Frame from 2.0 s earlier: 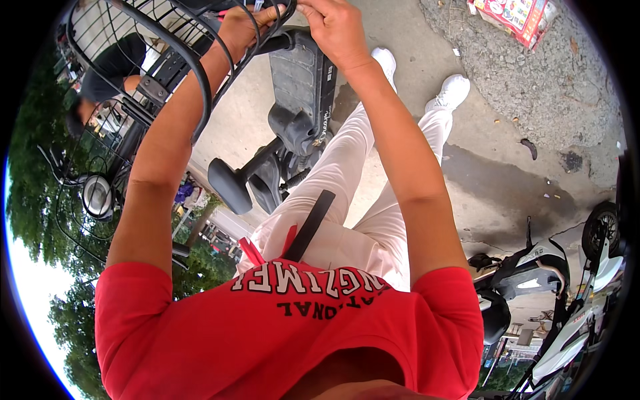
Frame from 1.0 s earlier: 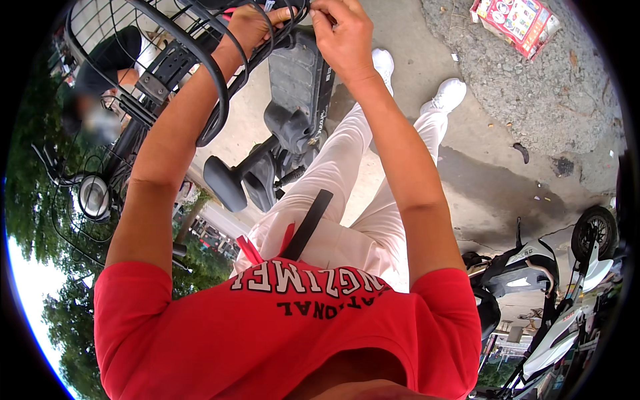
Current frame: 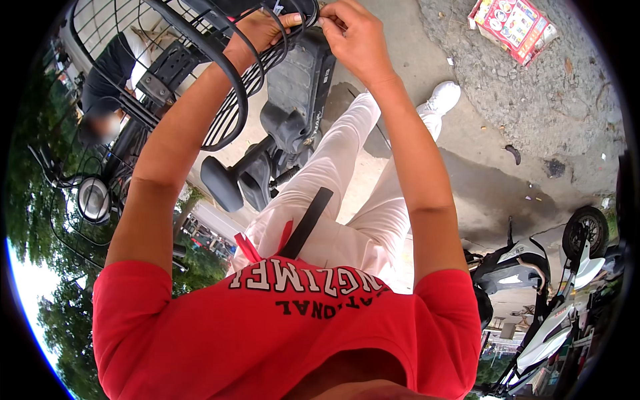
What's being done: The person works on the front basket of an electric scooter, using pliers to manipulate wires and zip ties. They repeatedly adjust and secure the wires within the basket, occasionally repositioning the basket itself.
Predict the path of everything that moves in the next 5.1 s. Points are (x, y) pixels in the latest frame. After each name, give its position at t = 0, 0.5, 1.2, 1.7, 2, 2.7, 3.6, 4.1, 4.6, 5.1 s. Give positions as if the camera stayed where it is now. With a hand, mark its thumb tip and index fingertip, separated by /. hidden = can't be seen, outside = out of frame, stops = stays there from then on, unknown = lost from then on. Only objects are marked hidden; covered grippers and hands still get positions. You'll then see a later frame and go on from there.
bunch of white zip ties: (278, 8) (275, 8) (289, 6) (297, 8) (295, 9) (288, 10) (286, 10) (289, 12) (279, 15) hidden
left hand: (301, 19)/(285, 33) (298, 19)/(282, 33) (313, 20)/(295, 30) (319, 19)/(300, 31) (313, 18)/(298, 30) (304, 18)/(292, 31) (301, 18)/(287, 28) (304, 19)/(291, 30) (299, 22)/(284, 36) (273, 30)/(265, 37)
right hand: (327, 16)/(325, 10) (322, 15)/(323, 13) (350, 18)/(348, 13) (356, 24)/(354, 20) (352, 24)/(351, 21) (346, 21)/(345, 19) (345, 22)/(346, 19) (350, 22)/(350, 21) (334, 27)/(331, 23) (292, 32)/(291, 30)

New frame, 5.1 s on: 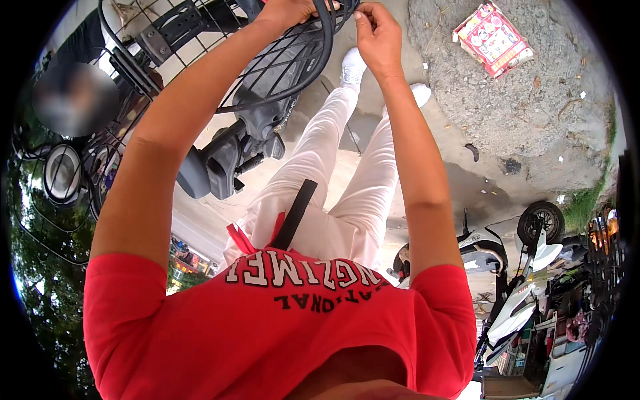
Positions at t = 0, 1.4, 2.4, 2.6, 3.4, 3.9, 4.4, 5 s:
bunch of white zip ties: hidden outside (185, 14) (193, 6) (230, 18) (234, 18) (231, 20) (223, 19)
left hand: (335, 5)/(320, 9) (261, 12)/(249, 17) (194, 38)/(193, 48) (202, 27)/(199, 38) (243, 38)/(239, 45) (242, 38)/(242, 41) (239, 39)/(238, 42) (235, 40)/(232, 46)
right hand: (360, 13)/(359, 12) (127, 25)/(135, 21) (204, 36)/(225, 29) (213, 31)/(232, 22) (246, 38)/(260, 30) (256, 32)/(255, 35) (257, 40)/(264, 32) (252, 49)/(259, 35)

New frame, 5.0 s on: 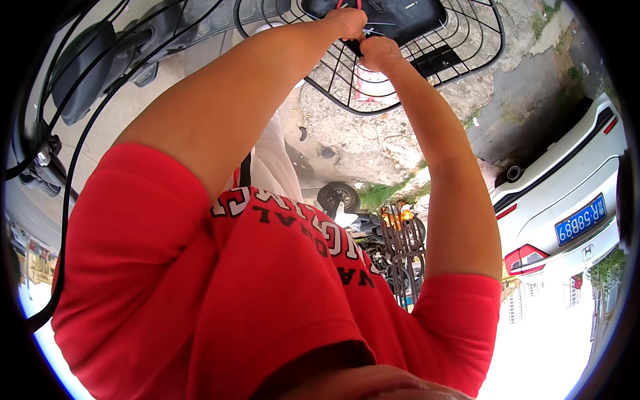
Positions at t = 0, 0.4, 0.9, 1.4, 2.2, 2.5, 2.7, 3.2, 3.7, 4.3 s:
bunch of white zip ties: (374, 28) (375, 31) (375, 28) (376, 27) (376, 33) (372, 35) (379, 39) (394, 44) (398, 51) (400, 66)
left hand: (360, 41)/(350, 37) (361, 42)/(352, 38) (359, 37)/(353, 37) (362, 38)/(353, 36) (372, 48)/(359, 41) (368, 39)/(356, 39) (372, 45)/(362, 43) (391, 60)/(377, 50) (394, 64)/(382, 57) (396, 75)/(388, 68)
right hand: (363, 60)/(368, 55) (365, 58)/(368, 51) (369, 54)/(365, 46) (376, 51)/(367, 45) (377, 60)/(375, 57) (375, 62)/(373, 59) (385, 69)/(380, 65) (399, 104)/(399, 96) (393, 84)/(395, 79) (389, 96)/(389, 95)

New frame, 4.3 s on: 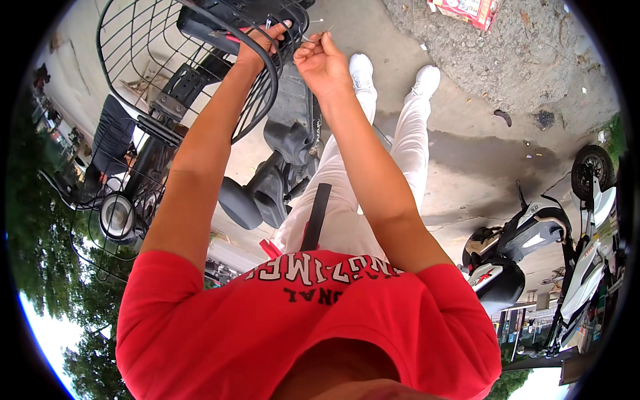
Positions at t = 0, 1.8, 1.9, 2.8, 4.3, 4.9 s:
bunch of white zip ties: (269, 22) (270, 22) (270, 21) (264, 24) (246, 29) (255, 26)
single white zip tie: (315, 22) (315, 32) (314, 32) (311, 26) (301, 37) (311, 36)
right hand: (330, 32)/(322, 35) (330, 26)/(325, 12) (330, 26)/(324, 13) (321, 22)/(320, 24) (335, 36)/(336, 44) (335, 36)/(333, 32)

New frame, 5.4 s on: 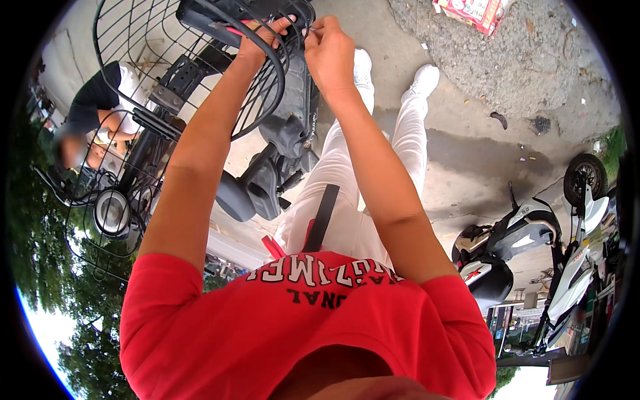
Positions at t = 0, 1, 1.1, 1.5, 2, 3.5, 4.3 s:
bunch of white zip ties: (267, 20) (272, 15) (272, 14) (274, 13) (277, 19) hidden (299, 4)
single white zip tie: (311, 31) (313, 20) (315, 19) (320, 15) (321, 21) (317, 12) (318, 13)
left hand: (292, 16)/(280, 34) (292, 16)/(283, 30) (295, 15)/(285, 29) (292, 14)/(284, 26) (301, 18)/(294, 32) (315, 2)/(306, 12) (317, 10)/(314, 13)
right hand: (310, 31)/(316, 29) (319, 23)/(323, 24) (321, 21)/(326, 22) (321, 17)/(321, 19) (324, 24)/(319, 24) (322, 14)/(325, 12) (325, 13)/(320, 10)

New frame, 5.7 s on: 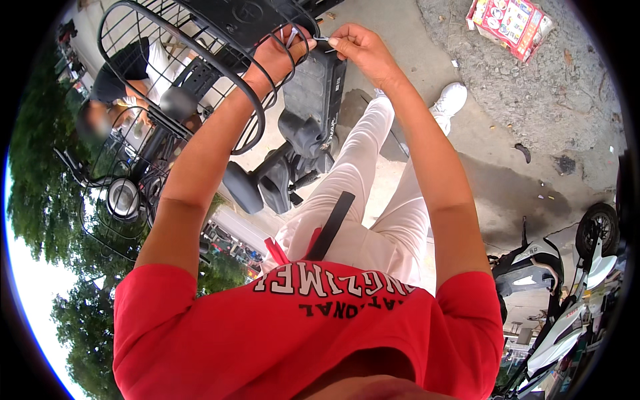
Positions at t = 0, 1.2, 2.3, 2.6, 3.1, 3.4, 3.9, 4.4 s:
right hand: (332, 41)/(333, 42) (335, 40)/(331, 40) (316, 36)/(319, 37) (322, 36)/(327, 37) (329, 47)/(333, 49) (330, 43)/(334, 45) (337, 40)/(336, 42) (332, 40)/(331, 39)

